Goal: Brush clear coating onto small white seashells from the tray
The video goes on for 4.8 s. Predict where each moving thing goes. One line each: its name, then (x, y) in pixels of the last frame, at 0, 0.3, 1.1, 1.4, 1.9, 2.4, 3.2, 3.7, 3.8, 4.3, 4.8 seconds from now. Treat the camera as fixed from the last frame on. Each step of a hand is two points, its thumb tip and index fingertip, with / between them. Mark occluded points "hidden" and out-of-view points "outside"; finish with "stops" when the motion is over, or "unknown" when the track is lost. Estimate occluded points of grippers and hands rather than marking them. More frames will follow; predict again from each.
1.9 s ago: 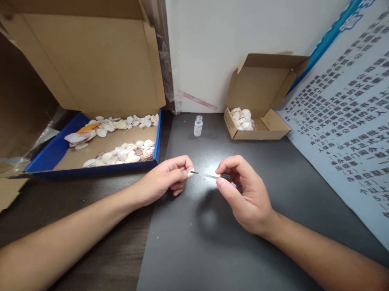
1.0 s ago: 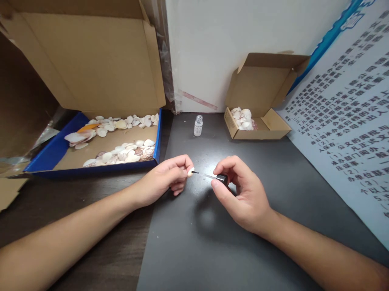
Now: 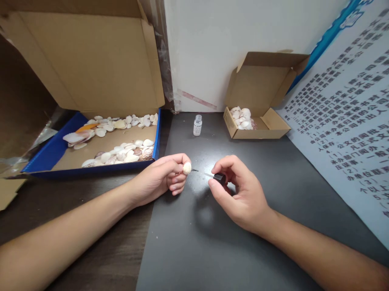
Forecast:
right hand: (211, 183)/(215, 177) (212, 182)/(215, 178) (211, 182)/(214, 179) (211, 182)/(214, 179) (210, 183)/(214, 179) (210, 183)/(213, 179) (211, 179)/(215, 176) (210, 182)/(214, 177) (210, 180)/(215, 173) (211, 180)/(217, 171) (211, 180)/(217, 170)

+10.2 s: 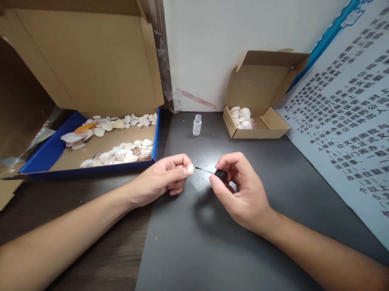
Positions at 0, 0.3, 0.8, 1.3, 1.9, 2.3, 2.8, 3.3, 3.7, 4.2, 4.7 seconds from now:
black cap with applicator brush: (216, 174) (217, 174) (218, 173) (218, 174) (218, 173) (214, 175) (215, 175) (215, 174) (213, 175) (211, 181) (215, 176)
right hand: (212, 178)/(218, 172) (213, 178)/(219, 172) (213, 176)/(219, 171) (212, 177)/(217, 174) (213, 177)/(218, 173) (213, 178)/(216, 175) (212, 180)/(217, 176) (211, 180)/(214, 175) (211, 180)/(214, 175) (210, 184)/(212, 178) (210, 182)/(216, 174)

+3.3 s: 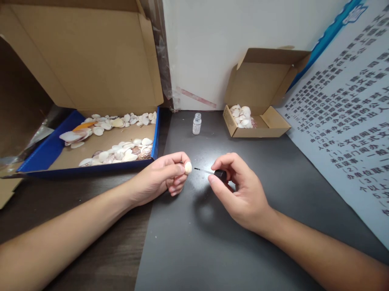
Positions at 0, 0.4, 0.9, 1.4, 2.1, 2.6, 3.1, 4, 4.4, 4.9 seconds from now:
black cap with applicator brush: (215, 173) (213, 174) (210, 180) (215, 175) (213, 175) (214, 176) (216, 172) (211, 170) (213, 174) (214, 175)

